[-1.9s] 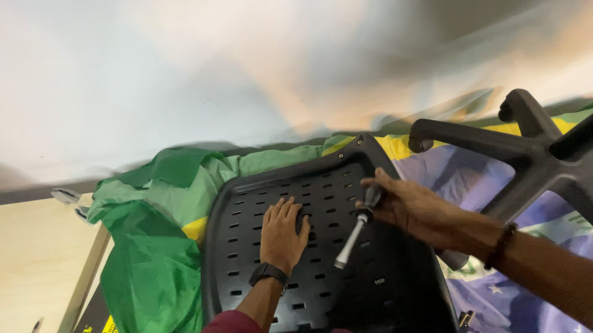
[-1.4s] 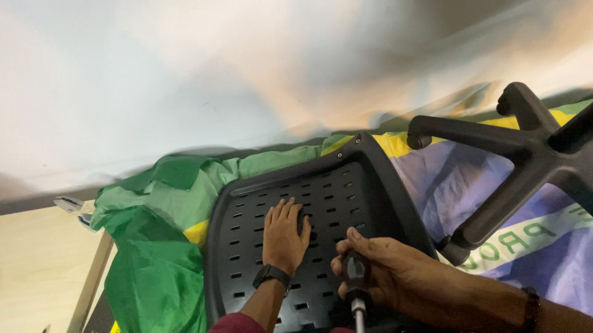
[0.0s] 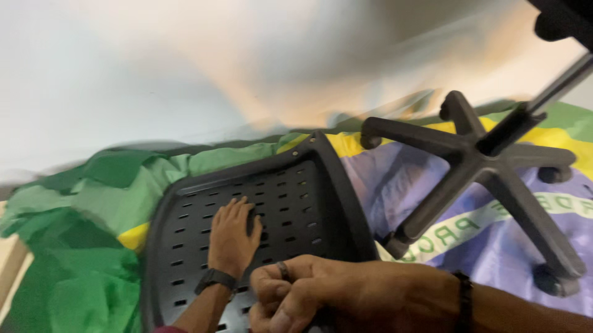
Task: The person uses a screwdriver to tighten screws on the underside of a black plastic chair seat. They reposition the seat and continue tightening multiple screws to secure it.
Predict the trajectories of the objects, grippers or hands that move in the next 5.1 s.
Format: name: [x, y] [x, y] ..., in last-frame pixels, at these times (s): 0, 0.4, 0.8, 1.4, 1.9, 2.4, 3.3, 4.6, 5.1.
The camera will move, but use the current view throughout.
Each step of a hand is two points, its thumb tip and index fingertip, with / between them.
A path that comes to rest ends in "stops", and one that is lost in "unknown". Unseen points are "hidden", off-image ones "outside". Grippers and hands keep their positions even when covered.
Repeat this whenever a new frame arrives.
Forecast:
black perforated plastic chair seat: [262, 245] [262, 245] [262, 245] [262, 245] [262, 245] [262, 245] [262, 245] [325, 218] [321, 165]
black-handled screwdriver: hidden hidden [290, 189] [293, 104] [292, 117] [299, 109] [298, 120] hidden hidden
left hand: [256, 219]/[247, 205] [249, 204]/[241, 191] [246, 206]/[238, 193] [269, 198]/[252, 186] [295, 163]/[291, 149] [293, 156]/[288, 154] [300, 166]/[294, 154] [299, 172]/[268, 157] [274, 87]/[240, 98]
right hand: [272, 329]/[281, 305] outside/[320, 318] [297, 152]/[306, 155] [287, 97]/[291, 77] [277, 116]/[291, 99] [280, 96]/[301, 87] [275, 113]/[297, 104] [380, 240]/[394, 217] [396, 223]/[396, 192]

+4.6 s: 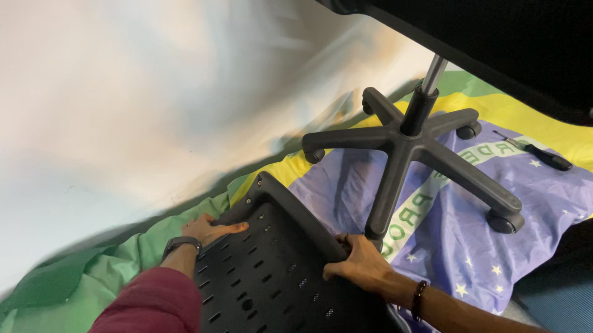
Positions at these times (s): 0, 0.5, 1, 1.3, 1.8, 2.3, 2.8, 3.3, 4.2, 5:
black perforated plastic chair seat: [259, 282] [197, 271] [183, 274] [206, 258] [198, 192] [170, 201] [162, 213] [159, 217] stops
black-handled screwdriver: hidden hidden hidden [356, 139] [317, 109] [275, 92] [300, 97] [302, 90] [302, 98] [301, 90]
left hand: [243, 229]/[212, 222] [175, 175]/[151, 190] [180, 130]/[142, 107] [215, 100]/[205, 41] [223, 57]/[241, 6] [209, 56]/[214, 17] [221, 51]/[231, 19] [225, 54]/[232, 20] [227, 53]/[232, 18] [216, 48]/[221, 19]
right hand: [326, 276]/[337, 244] [329, 259]/[323, 227] [320, 199]/[338, 170] [335, 162]/[356, 151] [324, 127]/[314, 122] [289, 91]/[291, 123] [317, 100]/[317, 130] [305, 111]/[307, 85] [325, 97]/[316, 126] [317, 101]/[309, 107]

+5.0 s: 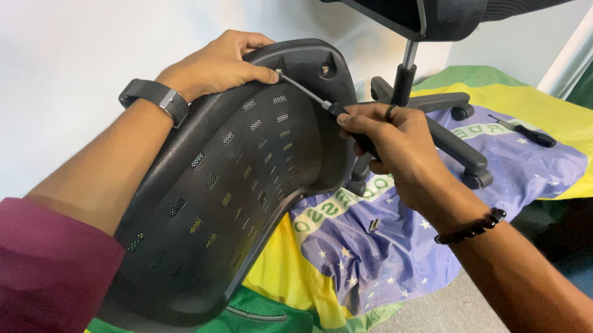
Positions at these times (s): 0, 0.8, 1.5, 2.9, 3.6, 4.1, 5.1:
black perforated plastic chair seat: [232, 180] [235, 182] [231, 188] [236, 187] [218, 181] [223, 179] [221, 186]
black-handled screwdriver: [335, 110] [340, 113] [331, 122] [328, 114] [321, 120] [304, 110] [303, 105]
left hand: [272, 81]/[277, 60] [273, 87]/[264, 68] [269, 88]/[262, 72] [279, 95]/[277, 83] [246, 81]/[239, 70] stops
right hand: [348, 119]/[342, 124] [349, 124]/[347, 122] [339, 125]/[336, 139] [329, 133]/[328, 117] [338, 119]/[316, 137] [321, 106]/[301, 130] [321, 103]/[296, 124]

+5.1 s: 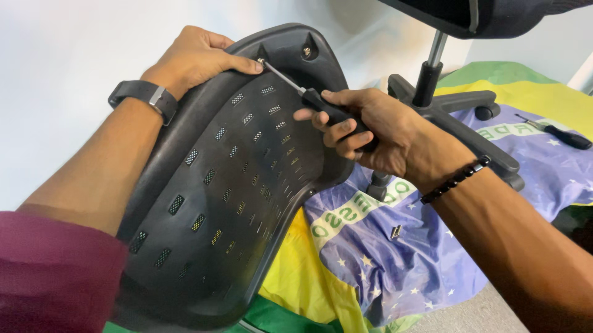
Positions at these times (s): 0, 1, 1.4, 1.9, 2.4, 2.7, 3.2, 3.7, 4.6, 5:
left hand: [253, 71]/[244, 59] [254, 74]/[244, 59] [252, 75]/[238, 62] [250, 76]/[237, 63] [249, 77]/[231, 58] [248, 79]/[240, 65] [246, 76]/[238, 66] [253, 76]/[250, 65] stops
right hand: [331, 95]/[305, 117] [334, 101]/[321, 120] [321, 117]/[323, 97] [329, 100]/[318, 120] [315, 112]/[312, 98] [327, 98]/[319, 122] [325, 108]/[318, 106] [329, 108]/[323, 132] [337, 101]/[333, 117] [335, 105]/[326, 112]

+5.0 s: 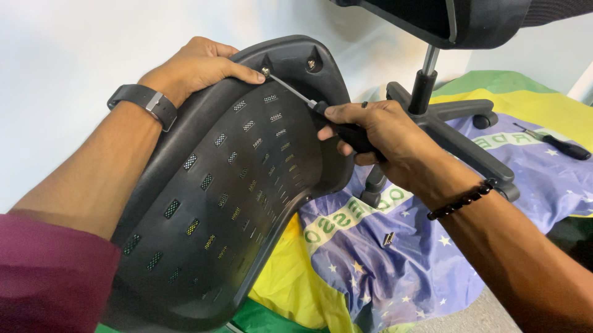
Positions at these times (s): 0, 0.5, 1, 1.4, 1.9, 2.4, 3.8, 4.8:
black-handled screwdriver: [322, 108] [323, 103] [324, 106] [328, 105] [336, 95] [333, 92] [327, 105] [322, 106]
right hand: [335, 112]/[327, 119] [341, 97]/[325, 103] [330, 124]/[338, 114] [330, 122]/[333, 96] [340, 109]/[343, 94] [347, 109]/[341, 91] [338, 111]/[346, 131] [329, 111]/[340, 114]

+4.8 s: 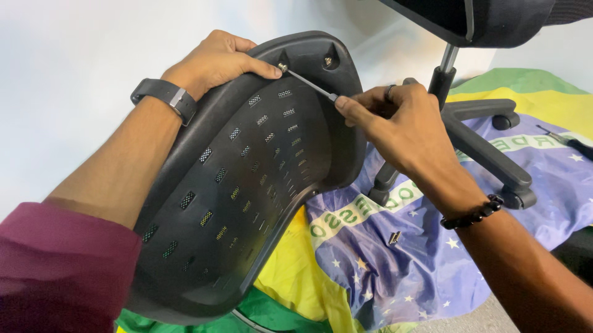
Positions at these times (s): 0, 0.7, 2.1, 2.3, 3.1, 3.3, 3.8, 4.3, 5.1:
right hand: [348, 108]/[358, 112] [351, 102]/[354, 123] [343, 101]/[344, 94] [336, 103]/[345, 85] [346, 102]/[350, 124] [343, 113]/[348, 97] [346, 114]/[348, 96] [345, 110]/[349, 99] [354, 101]/[357, 122]

